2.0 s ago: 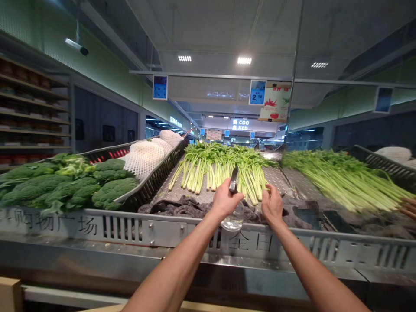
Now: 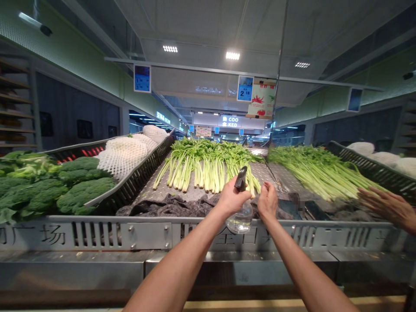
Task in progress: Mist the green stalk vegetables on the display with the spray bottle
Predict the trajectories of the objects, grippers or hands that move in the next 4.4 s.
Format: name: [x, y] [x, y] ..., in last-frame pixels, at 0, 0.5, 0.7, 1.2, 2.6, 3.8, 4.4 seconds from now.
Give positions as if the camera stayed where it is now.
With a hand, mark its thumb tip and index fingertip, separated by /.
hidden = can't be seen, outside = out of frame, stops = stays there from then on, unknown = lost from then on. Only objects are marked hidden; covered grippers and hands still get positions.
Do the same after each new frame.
clear spray bottle with black trigger: [239, 208] [232, 201] [229, 201] [221, 202] [193, 203] [173, 205] [175, 203]
left hand: [248, 194]/[247, 187] [241, 187]/[239, 179] [238, 187]/[236, 180] [230, 187]/[229, 181] [202, 189]/[199, 182] [181, 189]/[179, 184] [182, 186]/[179, 181]
right hand: [264, 187]/[263, 182] [259, 187]/[258, 181] [252, 188]/[253, 180] [248, 189]/[248, 179] [223, 187]/[225, 178] stops

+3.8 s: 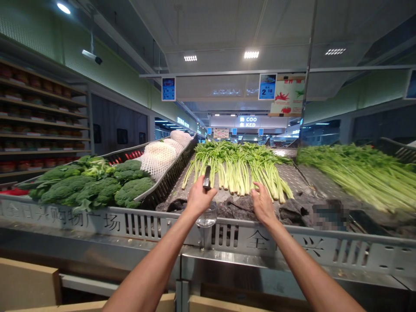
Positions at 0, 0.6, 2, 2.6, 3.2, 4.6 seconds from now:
clear spray bottle with black trigger: [206, 204] [208, 202] [228, 201] [234, 203] [238, 205] [249, 206]
left hand: [213, 189]/[210, 184] [214, 186]/[210, 181] [234, 186]/[231, 180] [242, 188]/[237, 182] [246, 190]/[242, 185] [258, 191]/[254, 185]
right hand: [254, 190]/[253, 183] [254, 190]/[253, 182] [255, 190]/[254, 183] [256, 189]/[255, 184] [259, 188]/[256, 184] [263, 189]/[259, 185]

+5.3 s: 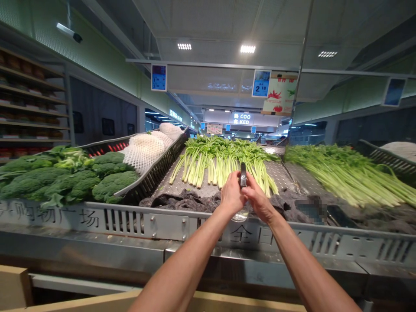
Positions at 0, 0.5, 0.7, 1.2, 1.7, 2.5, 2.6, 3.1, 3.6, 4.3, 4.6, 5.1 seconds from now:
clear spray bottle with black trigger: [242, 199] [245, 201] [256, 203] [261, 204] [262, 204] [273, 203] [274, 204] [267, 198] [263, 199] [254, 199] [249, 196] [241, 195]
left hand: [247, 188]/[242, 173] [246, 204]/[238, 178] [230, 190]/[222, 179] [229, 191]/[223, 181] [228, 191]/[223, 181] [227, 191]/[222, 182] [226, 191]/[221, 182] [226, 190]/[221, 180] [226, 190]/[220, 180] [224, 188]/[217, 180] [216, 185]/[209, 176] [209, 186]/[204, 177]
right hand: [243, 189]/[241, 172] [241, 183]/[240, 178] [254, 185]/[252, 180] [259, 185]/[258, 180] [261, 184]/[260, 180] [272, 185]/[272, 182] [273, 185]/[272, 182] [267, 181]/[266, 177] [263, 183]/[263, 177] [254, 182]/[253, 177] [248, 180]/[247, 176] [240, 178]/[239, 177]

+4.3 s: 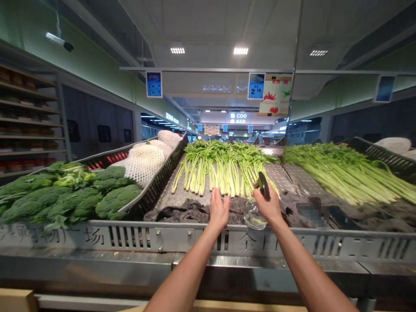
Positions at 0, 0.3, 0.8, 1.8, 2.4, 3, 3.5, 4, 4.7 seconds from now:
clear spray bottle with black trigger: [257, 207] [252, 205] [245, 204] [226, 207] [223, 205] [252, 190] [259, 186] [261, 186] [275, 181]
dark grey towel: [200, 213] [200, 213] [200, 213] [200, 213] [200, 213] [212, 204] [225, 207] [212, 211] [220, 205]
left hand: [227, 197]/[219, 188] [219, 194]/[212, 185] [212, 195]/[206, 186] [210, 196]/[204, 187] [196, 192]/[194, 185] [207, 200]/[208, 197] [245, 221]/[244, 211] [197, 217]/[201, 213] [256, 222]/[259, 220]
right hand: [256, 190]/[255, 185] [250, 188]/[250, 184] [242, 187]/[241, 185] [223, 189]/[222, 187] [221, 188]/[219, 185] [251, 181]/[251, 176] [258, 177]/[259, 172] [261, 178]/[263, 172] [277, 172]/[281, 166]

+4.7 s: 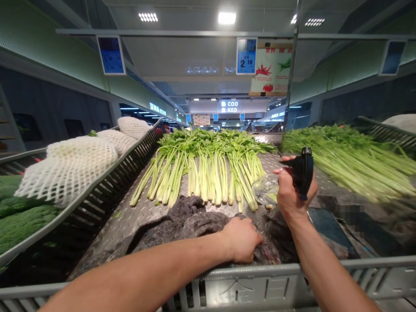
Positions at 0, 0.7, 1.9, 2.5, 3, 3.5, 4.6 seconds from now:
clear spray bottle with black trigger: [281, 184] [282, 186] [298, 198] [257, 208] [274, 231] [285, 240] [278, 241]
dark grey towel: [192, 230] [189, 238] [187, 248] [139, 271] [139, 264] stops
left hand: [252, 248]/[256, 241] [210, 241]/[221, 235] [95, 263]/[120, 240] [179, 242]/[176, 234] [231, 257]/[219, 258] [187, 188]/[194, 178] [191, 189]/[194, 177]
right hand: [284, 170]/[290, 158] [282, 174]/[288, 162] [297, 169]/[296, 153] [251, 178]/[254, 165] [273, 201]/[270, 187] [284, 209]/[281, 195] [275, 212]/[272, 195]

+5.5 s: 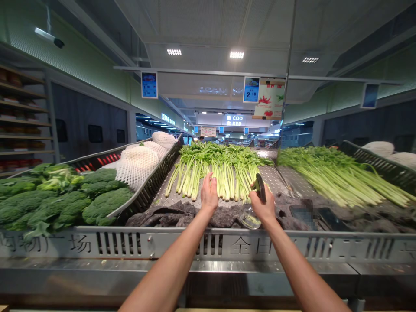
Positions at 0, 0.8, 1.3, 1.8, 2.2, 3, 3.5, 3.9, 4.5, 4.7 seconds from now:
clear spray bottle with black trigger: [254, 206] [238, 204] [230, 200] [220, 201] [212, 200] [205, 203] [213, 190] [213, 192] [226, 193] [231, 193]
left hand: [213, 179]/[214, 173] [201, 176]/[202, 171] [194, 175]/[195, 169] [186, 174]/[187, 168] [180, 173]/[181, 168] [177, 172]/[178, 167] [182, 170]/[183, 165] [184, 167]/[184, 162] [194, 167]/[194, 161] [198, 167]/[198, 162]
right hand: [253, 192]/[252, 186] [236, 188]/[235, 184] [229, 184]/[228, 180] [218, 184]/[217, 180] [209, 184]/[208, 180] [203, 187]/[202, 182] [211, 175]/[211, 172] [211, 177]/[211, 174] [224, 177]/[224, 175] [229, 176]/[229, 173]

